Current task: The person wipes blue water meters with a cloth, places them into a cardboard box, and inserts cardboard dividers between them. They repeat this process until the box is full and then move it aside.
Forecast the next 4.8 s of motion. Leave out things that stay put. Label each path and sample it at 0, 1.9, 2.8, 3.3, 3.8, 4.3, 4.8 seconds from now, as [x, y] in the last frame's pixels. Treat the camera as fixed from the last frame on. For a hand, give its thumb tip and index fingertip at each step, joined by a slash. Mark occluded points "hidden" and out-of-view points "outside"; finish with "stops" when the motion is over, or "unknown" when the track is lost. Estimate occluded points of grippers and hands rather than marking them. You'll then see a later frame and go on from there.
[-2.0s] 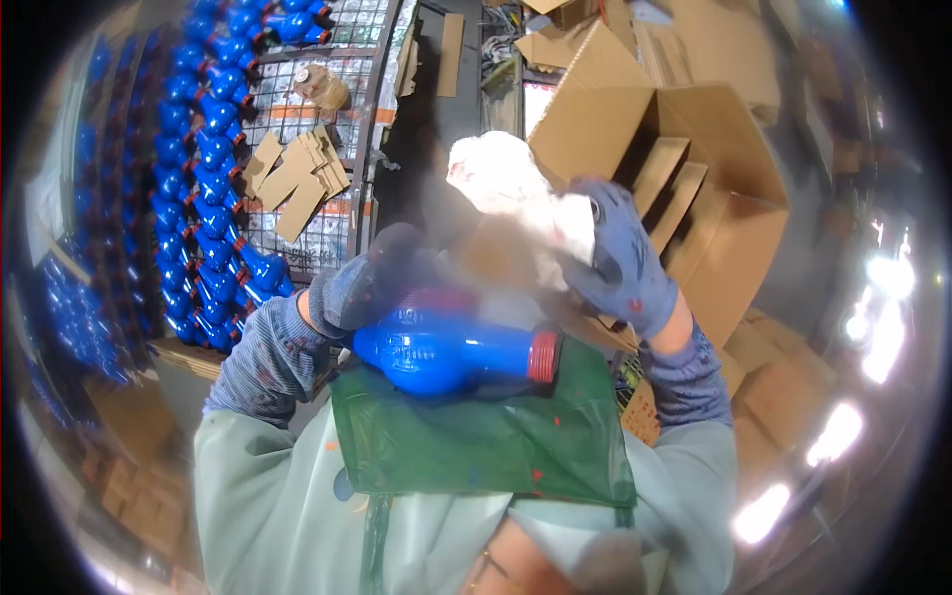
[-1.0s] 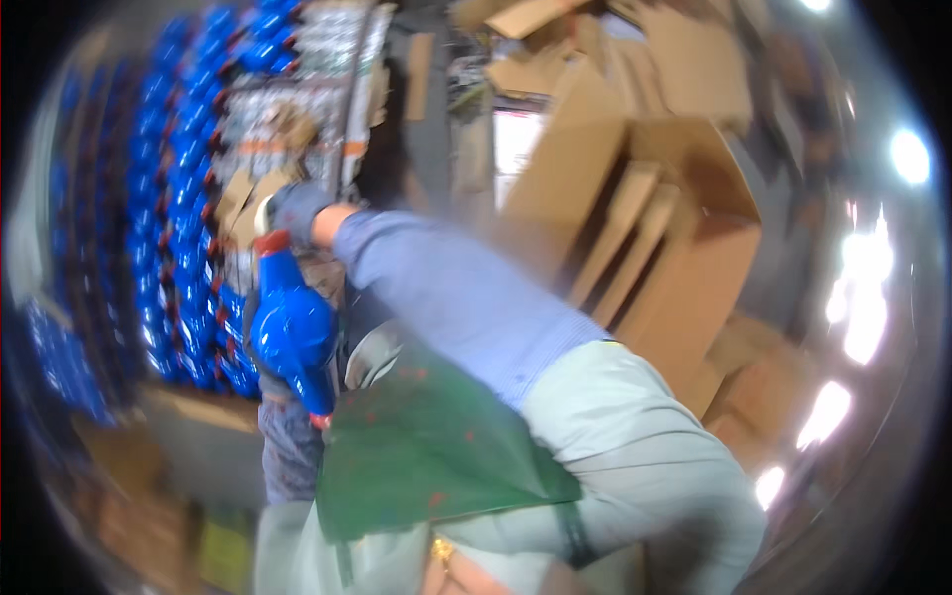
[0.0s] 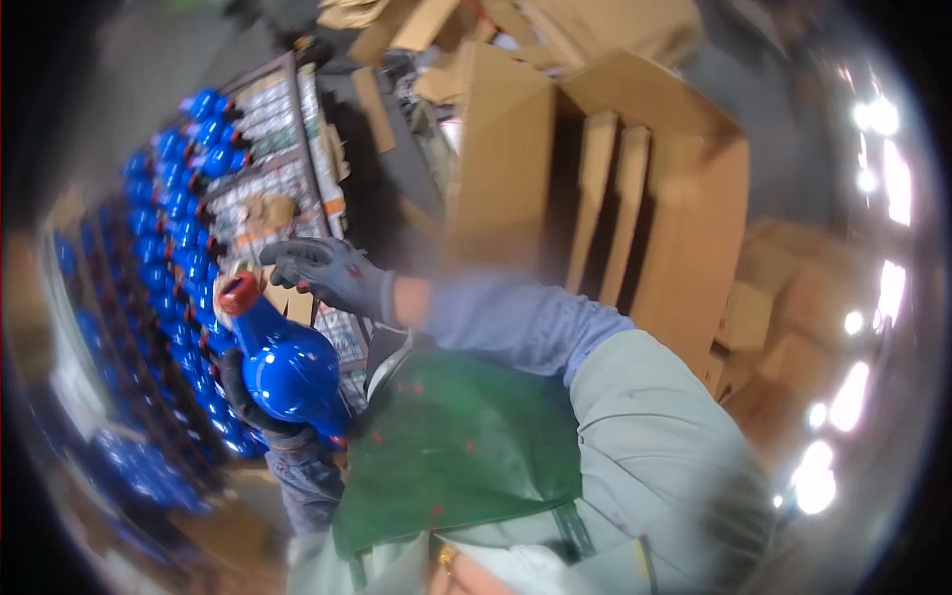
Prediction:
blue water meter body: [292, 372] [537, 174] [555, 173] hidden hidden hidden hidden
blue water meter body: [285, 388] [285, 388] [285, 388] [285, 388] [285, 388] [292, 378] [324, 371]
left hand: [240, 375]/[234, 341] [537, 245]/[531, 240] [555, 255]/[549, 240] [558, 284]/[573, 259] [390, 332]/[377, 318] [329, 375]/[335, 373] [355, 426]/[385, 428]
right hand: [284, 284]/[269, 267] [559, 164]/[567, 148] [558, 184]/[556, 157] [551, 176]/[557, 141] [499, 295]/[486, 265] [501, 279]/[490, 258] [492, 293]/[483, 257]

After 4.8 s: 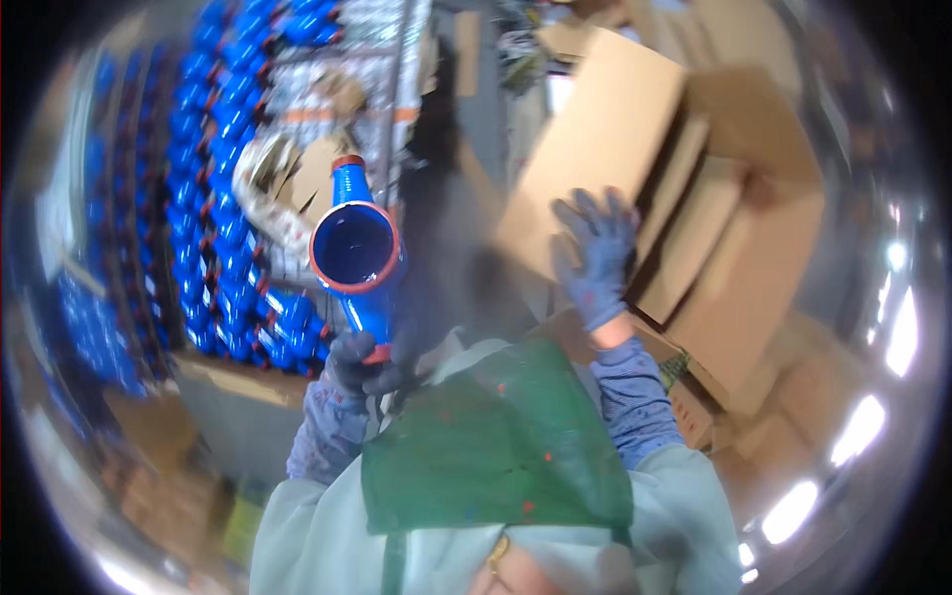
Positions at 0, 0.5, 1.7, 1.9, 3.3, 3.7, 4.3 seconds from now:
blue water meter body: [355, 253] [829, 304] [690, 174] hidden hidden hidden hidden
blue water meter body: [295, 312] [295, 312] [295, 312] [295, 312] [295, 312] [301, 296] [443, 356]
left hand: [361, 338]/[393, 355] [710, 349]/[719, 330] [610, 254]/[607, 244] [646, 255]/[648, 245] [355, 315]/[357, 313] [337, 295]/[341, 300] [451, 388]/[441, 366]
right hand: [560, 244]/[570, 201] [785, 306]/[777, 265] [643, 196]/[651, 177] [640, 195]/[652, 171] [584, 296]/[588, 266] [599, 291]/[599, 262] [566, 328]/[595, 289]

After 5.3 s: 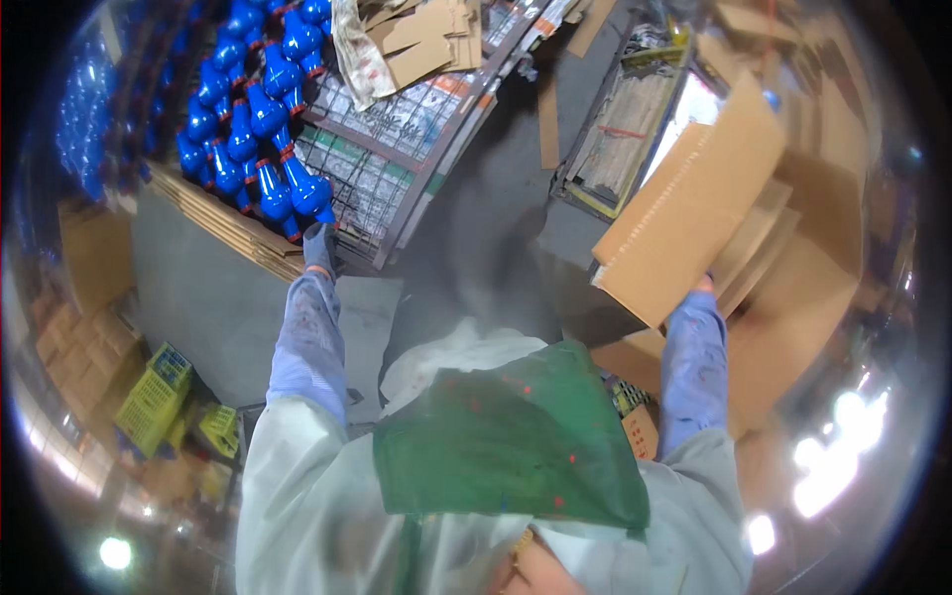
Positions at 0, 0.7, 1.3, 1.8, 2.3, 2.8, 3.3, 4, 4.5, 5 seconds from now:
blue water meter body: [309, 193] [411, 175] [773, 357] hidden hidden hidden hidden hidden hidden hidden
blue water meter body: [275, 201] [275, 201] [275, 201] [275, 201] [280, 206] [274, 197] [346, 198] [800, 374] hidden hidden
left hand: [331, 223]/[334, 225] [407, 245]/[422, 236] [590, 320]/[611, 296] [353, 218]/[346, 206] [303, 208]/[277, 231] [284, 192]/[250, 209] [320, 197]/[369, 181] [610, 327]/[625, 293] [617, 303]/[623, 293] [632, 328]/[650, 325]
right hand: [714, 237]/[697, 226] [674, 238]/[724, 241] [786, 366]/[788, 335] [711, 258]/[698, 247] [705, 251]/[738, 251] [705, 252]/[744, 253] [693, 241]/[732, 243] [788, 337]/[805, 340] [695, 237]/[694, 227] [737, 260]/[743, 249]

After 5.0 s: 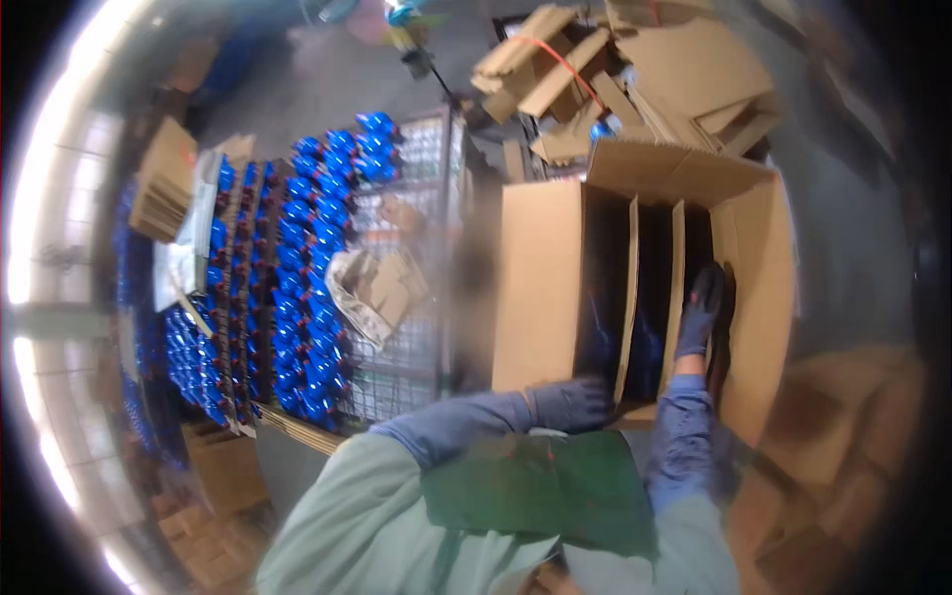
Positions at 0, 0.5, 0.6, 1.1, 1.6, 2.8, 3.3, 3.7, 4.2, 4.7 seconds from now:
stained white cloth: [351, 293] [351, 293] [351, 293] [351, 293] [351, 293] [351, 293] [351, 293] [351, 293] [351, 293] [360, 271]
bunch of small cardboard dividers: [393, 289] [393, 289] [402, 277] [405, 281] [440, 324] [628, 374] [609, 400] [568, 402] [621, 383] [421, 310]
left hand: [592, 425]/[613, 414] [412, 314]/[386, 304] [411, 318]/[390, 309] [392, 305]/[384, 288] [423, 345]/[425, 333] [626, 369]/[642, 353] [651, 305]/[648, 291] [702, 288]/[704, 278] [636, 360]/[663, 331] [384, 291]/[375, 284]
right hand: [707, 292]/[710, 276] [568, 320]/[608, 281] [579, 327]/[617, 287] [598, 334]/[631, 294] [582, 316]/[619, 281] [614, 398]/[637, 386] [633, 431]/[641, 414] [636, 428]/[658, 413] [686, 401]/[689, 368] [580, 276]/[610, 236]

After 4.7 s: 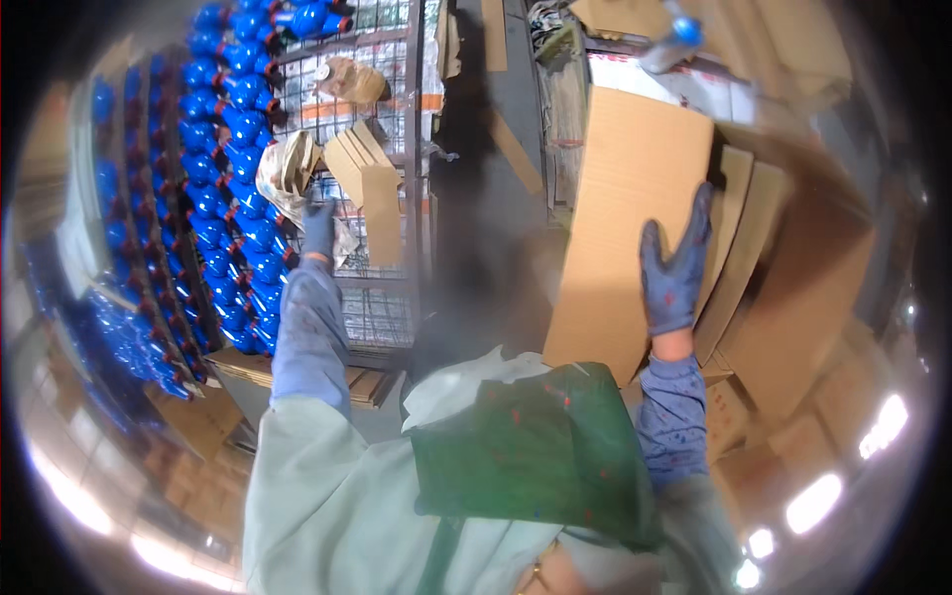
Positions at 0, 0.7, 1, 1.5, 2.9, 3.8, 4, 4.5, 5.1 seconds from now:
stained white cloth: [290, 181] [370, 211] stops
blue water meter body: hidden [258, 243] [246, 228] [525, 244] hidden hidden hidden hidden hidden
blue water meter body: hidden hidden hidden [250, 267] [273, 232] [648, 255] [818, 341] [807, 263] [729, 186]
left hand: [328, 202]/[314, 195] [280, 219]/[285, 221] [257, 242]/[265, 246] [460, 309]/[443, 270] [300, 255]/[302, 257] [536, 318]/[546, 249] [671, 264]/[706, 228] [707, 250]/[705, 238] [685, 248]/[681, 242]
right hand: [651, 225]/[700, 188] [674, 229]/[722, 197] [675, 224]/[718, 191] [584, 255]/[627, 204] [708, 172]/[692, 158] [728, 238]/[683, 178] [809, 330]/[798, 278] [784, 228]/[810, 220] [702, 169]/[714, 152]

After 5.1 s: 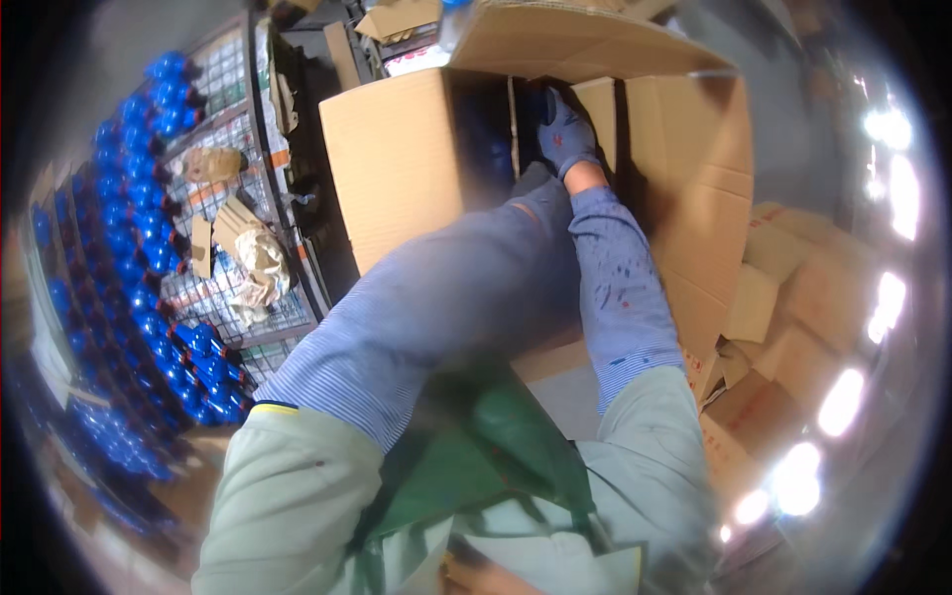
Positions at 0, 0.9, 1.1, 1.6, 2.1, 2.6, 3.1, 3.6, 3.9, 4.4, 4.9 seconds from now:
blue water meter body: [204, 341] [204, 341] [204, 341] [223, 341] [194, 307] [592, 352] [655, 407] [627, 118] [569, 117] hidden hidden
left hand: [555, 202]/[551, 197] [341, 309]/[338, 280] [261, 342]/[264, 339] [244, 338]/[249, 342] [226, 345]/[243, 339] [430, 262]/[467, 226] [585, 141]/[587, 131] [558, 185]/[554, 169] [567, 204]/[559, 191] [280, 27]/[278, 7] outside
right hand: [529, 114]/[542, 91] [552, 114]/[549, 103] [599, 121]/[592, 103] [483, 172]/[516, 116] [447, 174]/[470, 116] [633, 327]/[591, 255] [645, 410]/[640, 347] [608, 122]/[650, 88] [548, 125]/[567, 91] [577, 131]/[575, 108] [595, 138]/[592, 113]

